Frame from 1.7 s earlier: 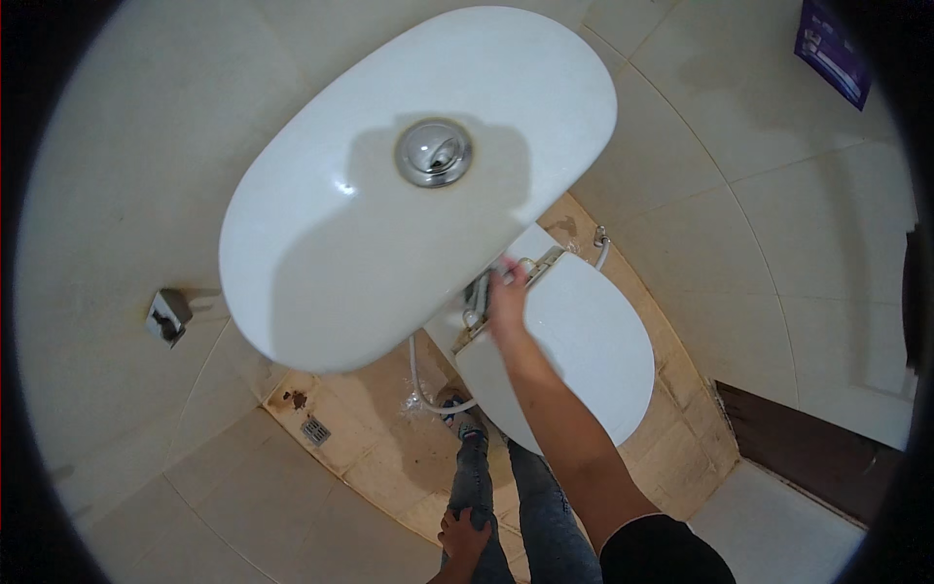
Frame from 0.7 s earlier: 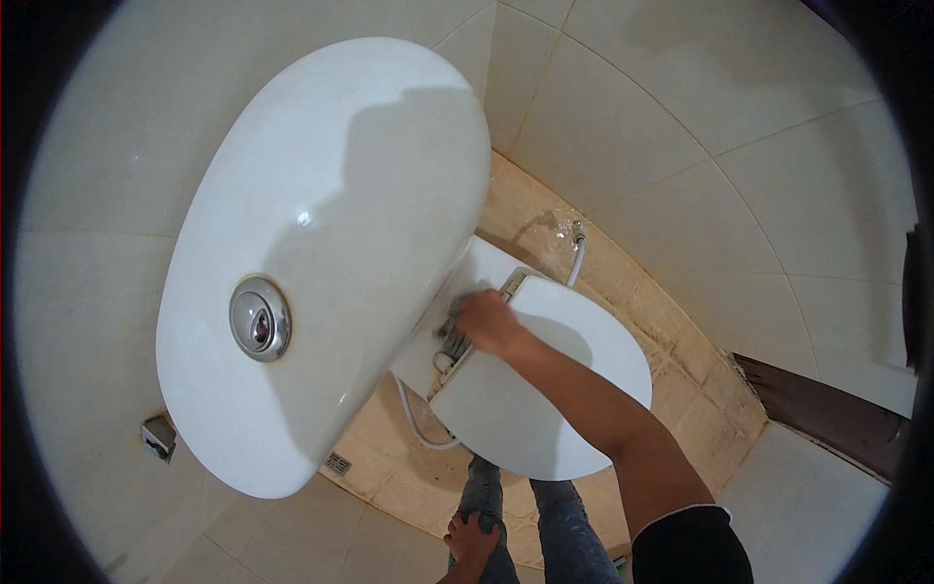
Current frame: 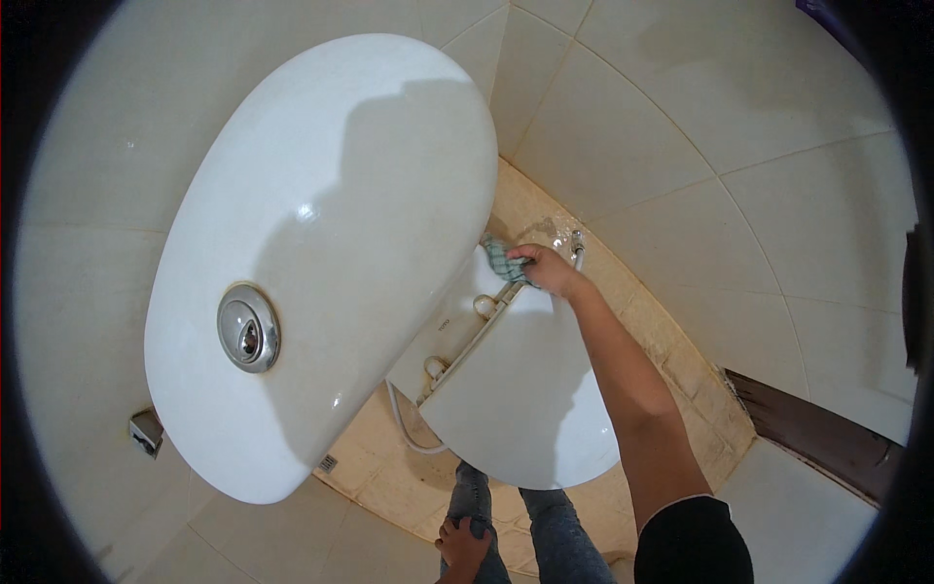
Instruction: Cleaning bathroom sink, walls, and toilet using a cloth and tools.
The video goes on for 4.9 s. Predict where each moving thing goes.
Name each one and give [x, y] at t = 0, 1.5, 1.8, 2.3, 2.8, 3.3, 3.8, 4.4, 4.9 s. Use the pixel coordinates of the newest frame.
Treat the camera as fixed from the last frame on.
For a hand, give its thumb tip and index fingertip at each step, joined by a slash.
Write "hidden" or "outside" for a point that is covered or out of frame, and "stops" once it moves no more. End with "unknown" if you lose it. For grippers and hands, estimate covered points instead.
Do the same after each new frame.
green checkered cloth: [505, 260] [501, 343] [473, 317] [494, 377] [608, 427] [499, 422] [515, 465] [567, 270] [409, 416]
left hand: [490, 534]/[467, 519] [490, 541]/[469, 528] [478, 541]/[457, 526] [469, 543]/[450, 527] [472, 549]/[455, 533] [471, 560]/[455, 543] stops
right hand: [534, 277]/[520, 272] [487, 390]/[476, 381] [507, 349]/[493, 332] [520, 392]/[516, 380] [581, 448]/[599, 430] [522, 444]/[513, 429] [526, 483]/[523, 467] [570, 288]/[574, 273] [427, 437]/[421, 428]

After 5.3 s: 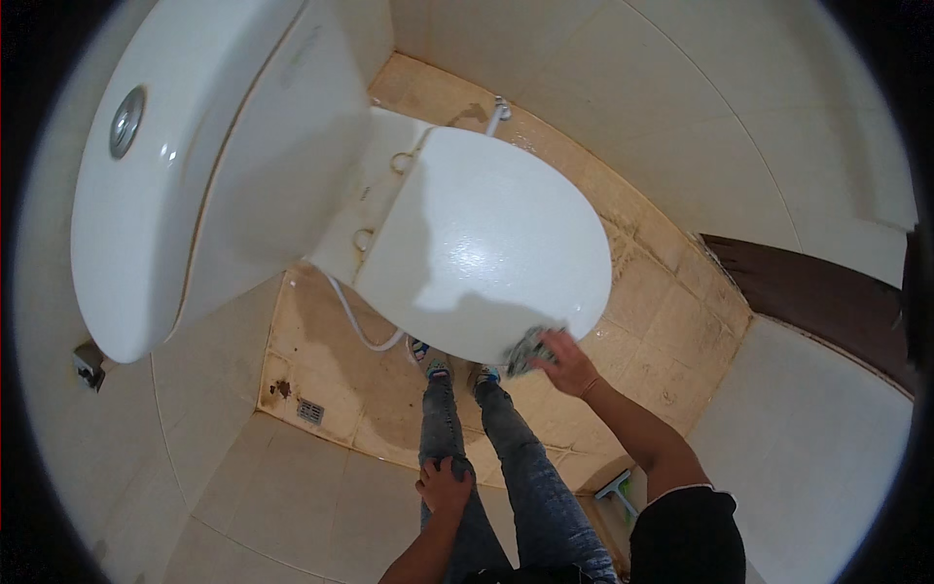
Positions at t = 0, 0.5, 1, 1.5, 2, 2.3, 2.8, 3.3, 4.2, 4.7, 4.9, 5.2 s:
green checkered cloth: [528, 350] [592, 292] [501, 281] [311, 55] [267, 123] [334, 156] [411, 68] [397, 65] [380, 149] [346, 65] [240, 212] [148, 292]
white toilet lid: [485, 245] [485, 245] [439, 197] [308, 178] [304, 161] [292, 171] [281, 181] [274, 165] [286, 192] stops
left hand: [467, 475]/[447, 460] [471, 449]/[442, 430] [473, 399]/[424, 278] [159, 232]/[172, 154] [156, 247]/[170, 160] [148, 246]/[154, 171] [130, 246]/[103, 196] [111, 264]/[89, 218] [345, 336]/[320, 298] [365, 315]/[334, 285] [373, 309]/[330, 286] [368, 311]/[326, 291]
right hand: [544, 361]/[533, 347] [601, 281]/[600, 277] [517, 288]/[512, 230] [248, 121]/[297, 51] [270, 152]/[300, 96] [319, 157]/[347, 119] [404, 99]/[403, 62] [413, 93]/[403, 74] [410, 131]/[393, 122] [348, 103]/[334, 83] [271, 177]/[238, 190] [200, 246]/[164, 282]

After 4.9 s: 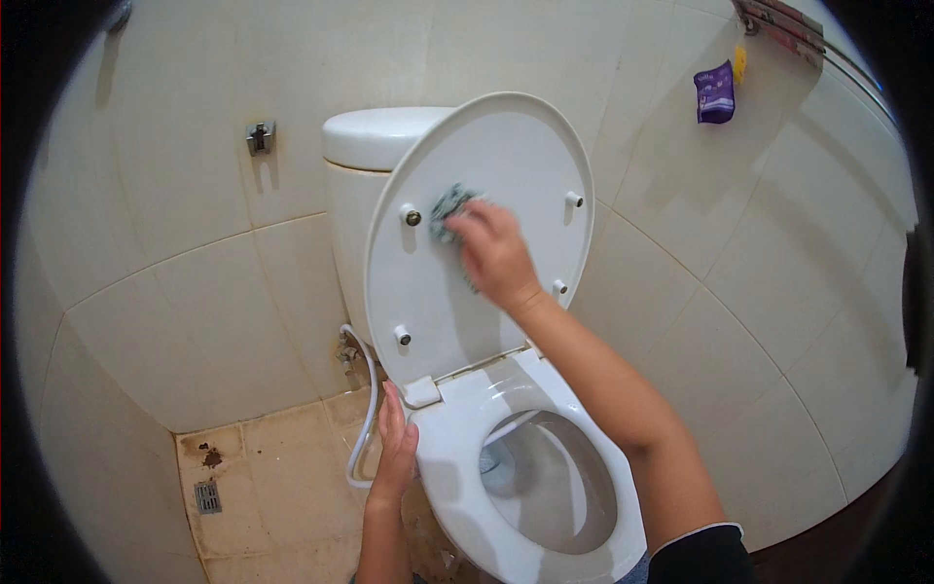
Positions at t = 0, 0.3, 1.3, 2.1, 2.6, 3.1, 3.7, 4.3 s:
green checkered cloth: [455, 215] [422, 142] [400, 312] [494, 327] [402, 353] [366, 315] [393, 269] [589, 216]
left hand: [413, 422]/[389, 385] [406, 422]/[383, 383] [399, 426]/[391, 383] [397, 426]/[392, 385] [367, 417]/[385, 384] unknown
right hand: [485, 221]/[478, 196] [456, 173]/[444, 145] [432, 319]/[416, 302] [507, 349]/[501, 336] [418, 387]/[413, 365] [384, 361]/[366, 343] [425, 287]/[409, 276] [589, 253]/[584, 226]

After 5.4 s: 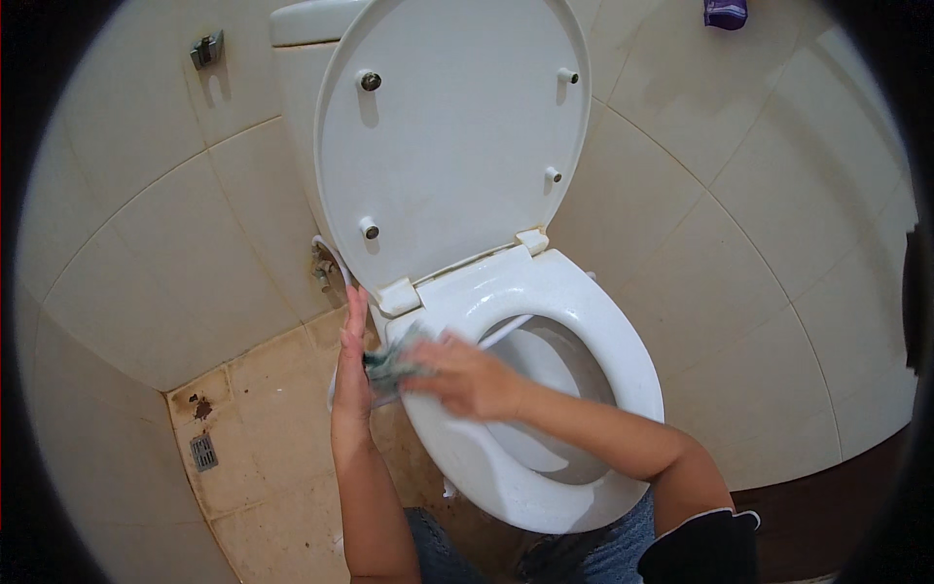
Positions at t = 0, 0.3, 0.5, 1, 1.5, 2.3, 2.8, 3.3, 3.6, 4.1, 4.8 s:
green checkered cloth: [394, 364] [475, 285] [587, 266] [558, 311] [516, 493] [427, 448] [550, 469] [561, 472] [596, 343] [396, 380] [584, 320]
right hand: [450, 380]/[415, 364] [500, 320]/[487, 293] [569, 308]/[568, 283] [589, 346]/[565, 332] [533, 542]/[510, 522] [467, 478]/[424, 478] [578, 489]/[553, 467] [584, 506]/[562, 476] [601, 376]/[594, 343] [439, 383]/[405, 381] [594, 362]/[579, 334]

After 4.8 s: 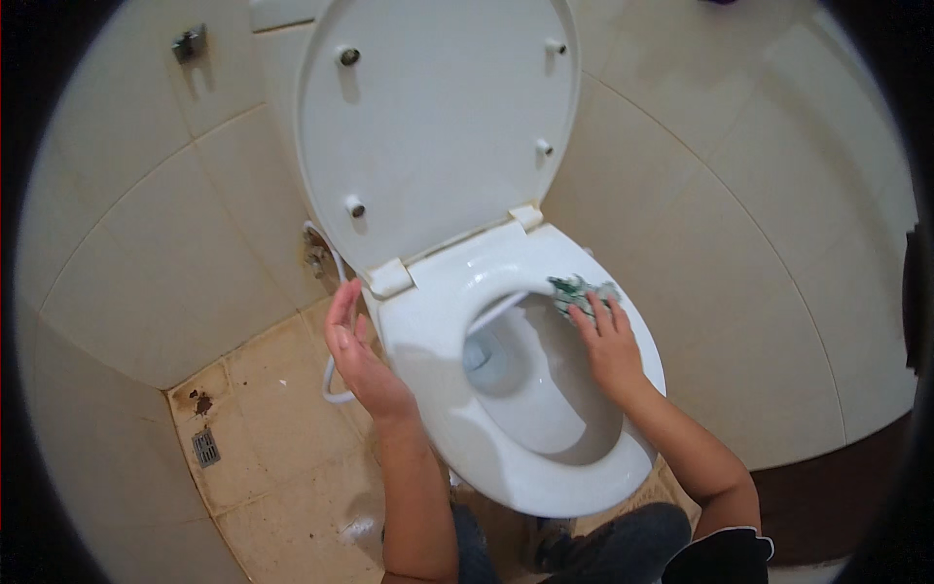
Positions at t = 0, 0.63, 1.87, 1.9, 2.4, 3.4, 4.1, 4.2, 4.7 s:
green checkered cloth: [581, 296] [454, 270] [226, 473] [227, 473] [260, 471] [506, 392] [618, 383] [595, 432] [646, 423]
white toilet seat: [525, 371] [525, 371] [525, 371] [525, 371] [525, 371] [525, 371] [525, 371] [525, 371] [550, 379]
left hand: [336, 327]/[344, 283] [232, 439]/[238, 375] [214, 456]/[229, 462] [214, 456]/[230, 463] [229, 456]/[246, 456] [369, 467]/[359, 445] [403, 439]/[385, 402] [460, 450]/[452, 410] [568, 519]/[562, 461]
right hand: [593, 339]/[577, 311] [454, 306]/[445, 262] [230, 445]/[243, 460] [230, 450]/[245, 463] [245, 466]/[261, 457] [511, 421]/[502, 389] [628, 405]/[617, 384] [587, 464]/[572, 450] [650, 419]/[645, 405]

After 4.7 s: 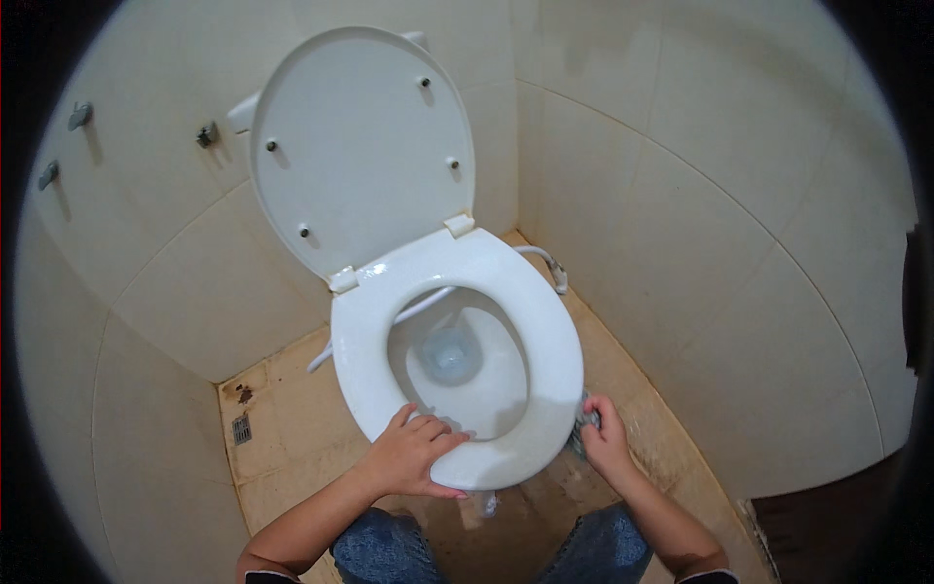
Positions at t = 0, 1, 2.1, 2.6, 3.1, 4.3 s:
green checkered cloth: [585, 420] [281, 112] [417, 66] [470, 127] [439, 120] [469, 210]
white toilet seat: [458, 359] [366, 146] stops
left hand: [461, 498]/[464, 438] [270, 90]/[295, 67] [277, 99]/[284, 75] [270, 100]/[279, 78] stops
right hand: [593, 417]/[583, 399] [289, 141]/[276, 114] [421, 89]/[421, 65] [470, 151]/[478, 125] [451, 169]/[454, 142] [455, 245]/[459, 227]

